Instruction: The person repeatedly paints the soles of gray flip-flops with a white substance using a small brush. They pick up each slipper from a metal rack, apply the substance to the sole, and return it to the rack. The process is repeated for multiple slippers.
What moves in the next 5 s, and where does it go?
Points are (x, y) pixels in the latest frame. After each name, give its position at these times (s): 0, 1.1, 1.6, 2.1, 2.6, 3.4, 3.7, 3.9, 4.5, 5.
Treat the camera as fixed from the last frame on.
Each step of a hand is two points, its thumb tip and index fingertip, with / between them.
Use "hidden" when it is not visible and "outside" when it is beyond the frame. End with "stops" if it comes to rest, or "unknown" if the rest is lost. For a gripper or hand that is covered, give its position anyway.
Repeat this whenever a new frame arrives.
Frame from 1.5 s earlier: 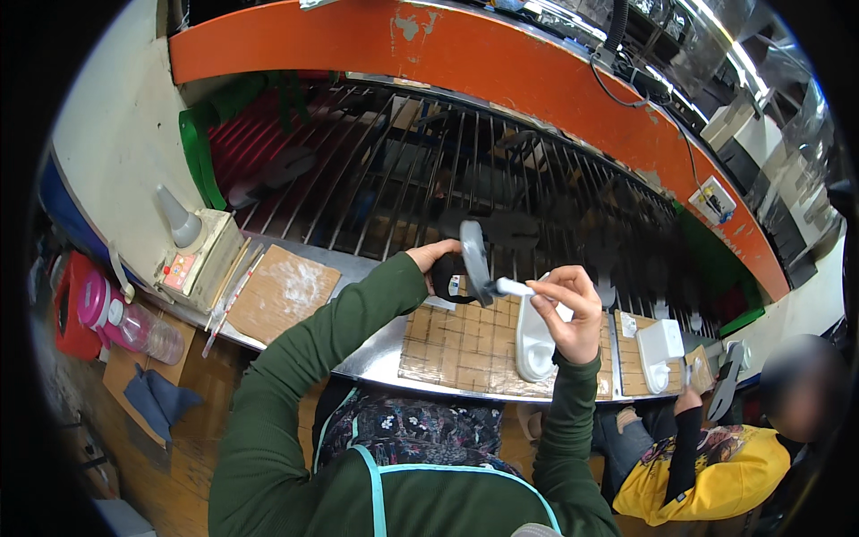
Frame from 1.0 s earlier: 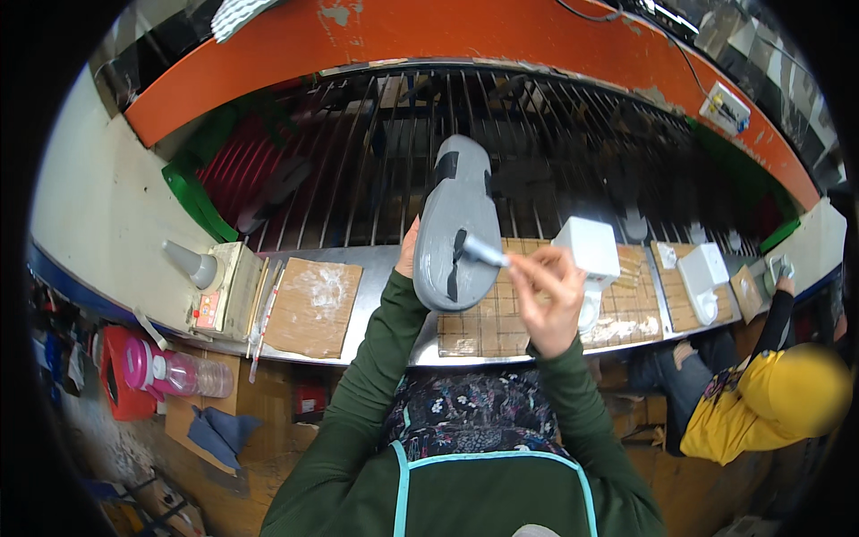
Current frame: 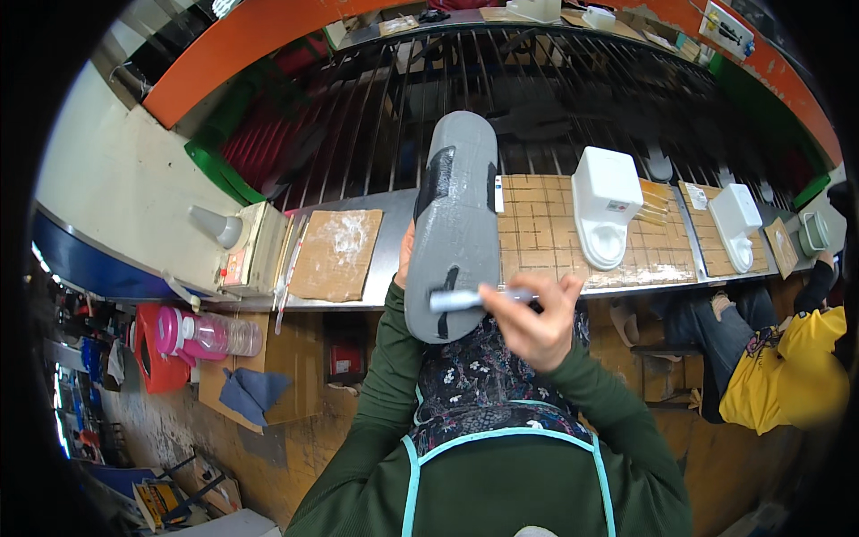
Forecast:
small white-handled brush: (481, 298) (574, 250) (568, 208) (564, 216) (563, 229) (561, 256) (564, 260) (564, 261) (561, 261) (639, 281)
gray flip-flop with black strap: (454, 226) (500, 250) (508, 238) (508, 232) (509, 229) (373, 144) (373, 141) (372, 143) (365, 145) (365, 145)
gray flip-flop with black strap: (506, 116) (506, 116) (506, 116) (506, 116) (506, 116) (506, 116) (506, 116) (506, 116) (490, 112) (538, 168)
left hand: (429, 243)/(451, 218) (488, 275)/(479, 230) (497, 286)/(486, 256) (501, 281)/(486, 255) (503, 280)/(490, 249) (362, 155)/(369, 154) (373, 144)/(376, 143) (378, 142)/(380, 141) (420, 135)/(416, 131) (477, 254)/(497, 228)
right hand: (496, 302)/(485, 285) (576, 256)/(580, 241) (574, 224)/(579, 205) (571, 229)/(574, 211) (571, 242)/(571, 225) (566, 258)/(562, 252) (569, 264)/(563, 256) (570, 267)/(562, 259) (566, 268)/(557, 262) (633, 283)/(636, 276)

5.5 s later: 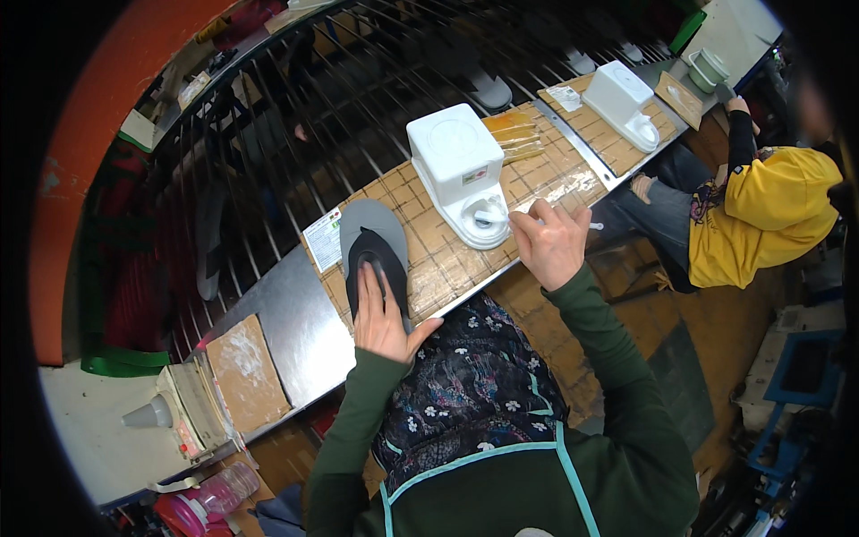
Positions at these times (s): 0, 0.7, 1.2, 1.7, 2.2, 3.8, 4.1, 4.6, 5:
gray flip-flop with black strap: (374, 268) (320, 301) (297, 287) (259, 296) (247, 304) (287, 213) (302, 171) (291, 184) (289, 203)
left hand: (436, 320)/(385, 281) (282, 326)/(326, 274) (301, 299)/(320, 265) (282, 302)/(284, 277) (254, 325)/(279, 284) (250, 231)/(278, 205) (259, 202)/(270, 183) (260, 195)/(275, 181) (268, 194)/(279, 184)
right hand: (520, 223)/(519, 225) (520, 222)/(518, 214) (451, 281)/(437, 266) (443, 283)/(432, 274) (444, 282)/(433, 273) (441, 297)/(431, 286) (439, 294)/(428, 283) (441, 293)/(430, 283) (434, 298)/(424, 285)

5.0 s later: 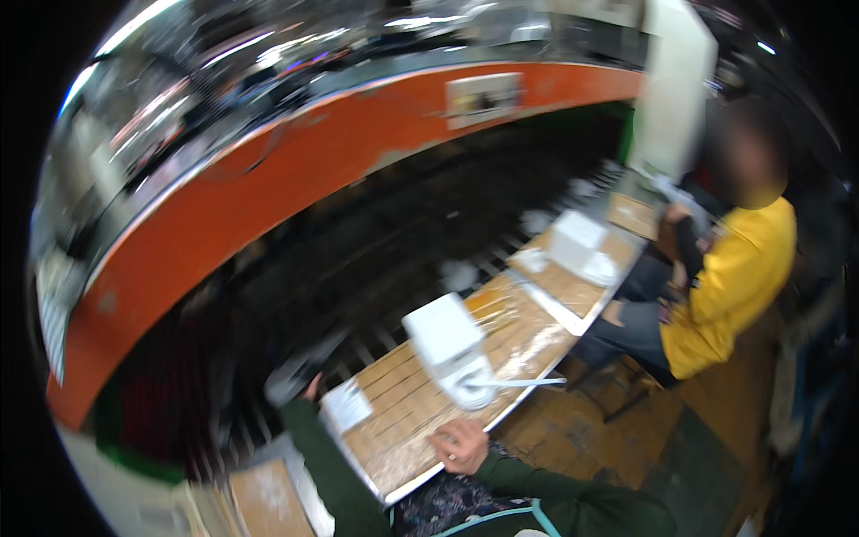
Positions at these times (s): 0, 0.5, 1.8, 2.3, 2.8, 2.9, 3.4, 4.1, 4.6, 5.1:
gray flip-flop with black strap: (307, 365) (272, 352) (289, 351) stops
gray flip-flop with black strap: (446, 255) (446, 255) (446, 255) (446, 255) (446, 255) (434, 255) (385, 235) (372, 434) (357, 480) (359, 480)
left hand: (285, 352)/(294, 344) (307, 347)/(302, 343) (275, 347)/(262, 339) (296, 356)/(279, 347) (292, 355)/(272, 343) (283, 353)/(265, 344) (284, 336)/(295, 338) (329, 486)/(325, 421) (315, 508)/(334, 469) (315, 515)/(337, 476)
right hand: (440, 447)/(430, 437) (445, 445)/(435, 435) (442, 446)/(431, 437) (438, 444)/(428, 436) (453, 270)/(458, 264) (460, 277)/(473, 267) (425, 238)/(425, 242) (443, 482)/(420, 471) (506, 382)/(505, 366) (513, 375)/(507, 370)

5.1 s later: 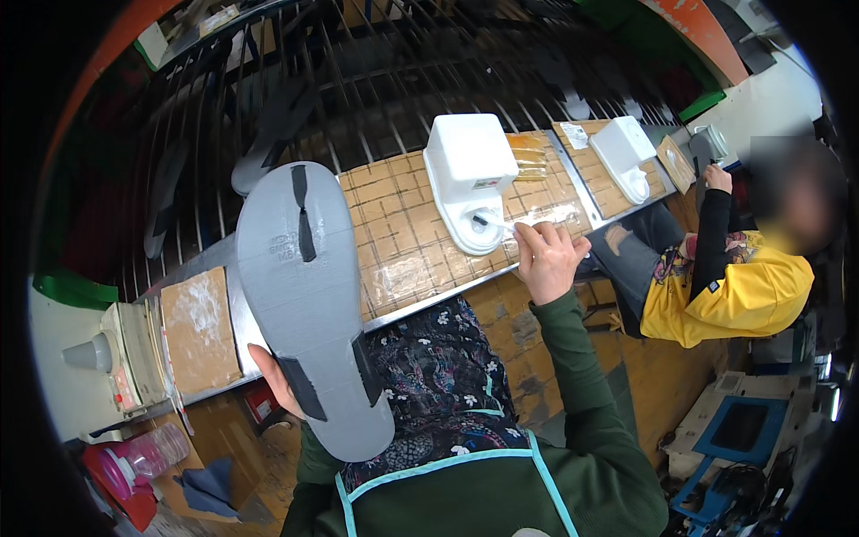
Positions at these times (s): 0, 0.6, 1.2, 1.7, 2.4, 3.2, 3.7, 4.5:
small white-handled brush: (517, 231) (517, 239) (447, 268) (408, 254) (416, 202) (432, 219) (442, 223) (433, 242)
gray flip-flop with black strap: (313, 309) (332, 308) (386, 285) (374, 290) stops
left hand: (245, 352)/(285, 298) (264, 345)/(303, 292) (339, 323)/(352, 255) (353, 345)/(361, 283) (357, 363)/(364, 303) (349, 355)/(373, 294) (351, 332)/(373, 269) (339, 309)/(360, 251)
right hand: (521, 236)/(519, 227) (527, 237)/(523, 245) (456, 280)/(458, 257) (422, 267)/(415, 245) (431, 210)/(422, 191) (443, 226)/(435, 207) (453, 227)/(444, 211) (444, 250)/(435, 231)

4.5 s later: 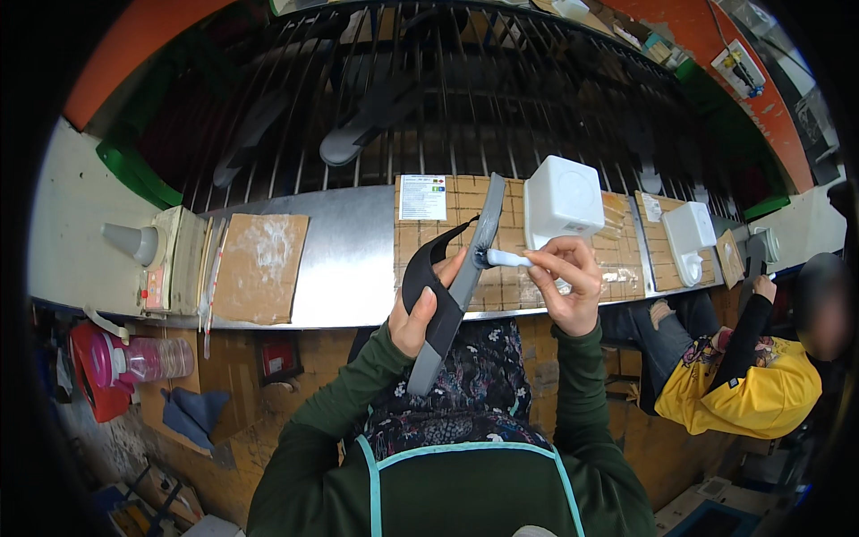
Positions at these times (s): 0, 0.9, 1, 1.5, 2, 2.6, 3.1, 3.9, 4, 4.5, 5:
small white-handled brush: (523, 260) (508, 276) (507, 277) (523, 248) (485, 289) (465, 310) (484, 273) (483, 295) (480, 299) (477, 310) (473, 298)
gray flip-flop with black strap: (456, 286) (451, 279) (451, 278) (458, 288) (431, 281) (416, 268) (424, 275) (426, 273) (425, 272) (421, 263) (428, 266)
left hand: (429, 289)/(457, 247) (422, 268)/(449, 229) (420, 267)/(449, 226) (389, 264)/(452, 229) (365, 257)/(421, 232) (372, 264)/(394, 216) (390, 266)/(418, 225) (398, 265)/(422, 223) (396, 264)/(421, 222) (386, 252)/(414, 211) (369, 245)/(412, 205)
right hand: (528, 271)/(527, 252) (517, 285)/(514, 268) (516, 287)/(513, 269) (522, 267)/(523, 249) (500, 290)/(497, 272) (470, 320)/(467, 303) (492, 288)/(495, 268) (492, 305)/(490, 287) (490, 308)/(488, 291) (486, 319)/(482, 301) (483, 310)/(480, 294)

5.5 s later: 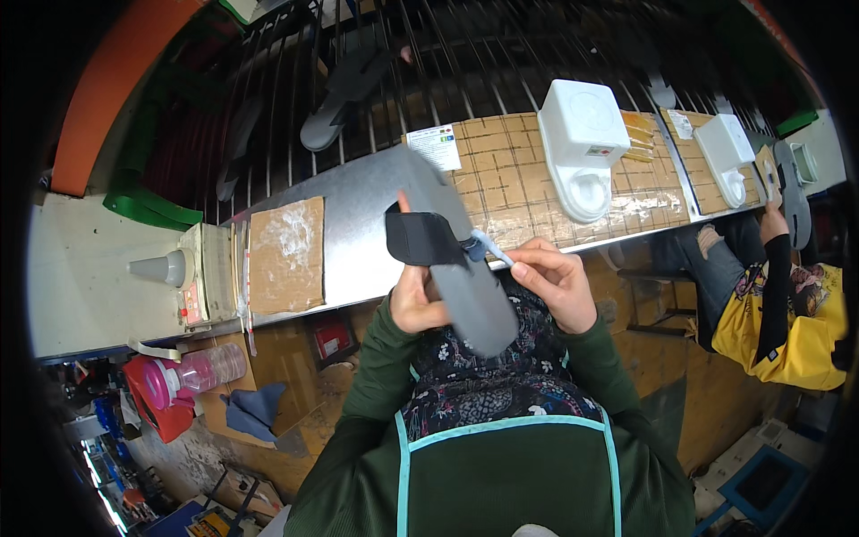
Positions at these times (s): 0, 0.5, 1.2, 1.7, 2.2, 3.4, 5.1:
small white-handled brush: (505, 258) (530, 280) (520, 255) (523, 250) (528, 254) (533, 246) (581, 194)
gray flip-flop with black strap: (444, 250) (424, 223) (435, 221) (442, 219) (438, 213) (446, 206) (496, 168)
left hand: (468, 310)/(406, 205) (489, 299)/(376, 187) (490, 303)/(406, 183) (489, 309)/(414, 181) (484, 303)/(408, 167) (479, 300)/(420, 154) (492, 167)/(468, 115)
right hand: (515, 268)/(503, 252) (542, 288)/(531, 274) (538, 266)/(529, 249) (537, 260)/(530, 241) (544, 265)/(535, 245) (552, 252)/(541, 236) (593, 206)/(588, 181)

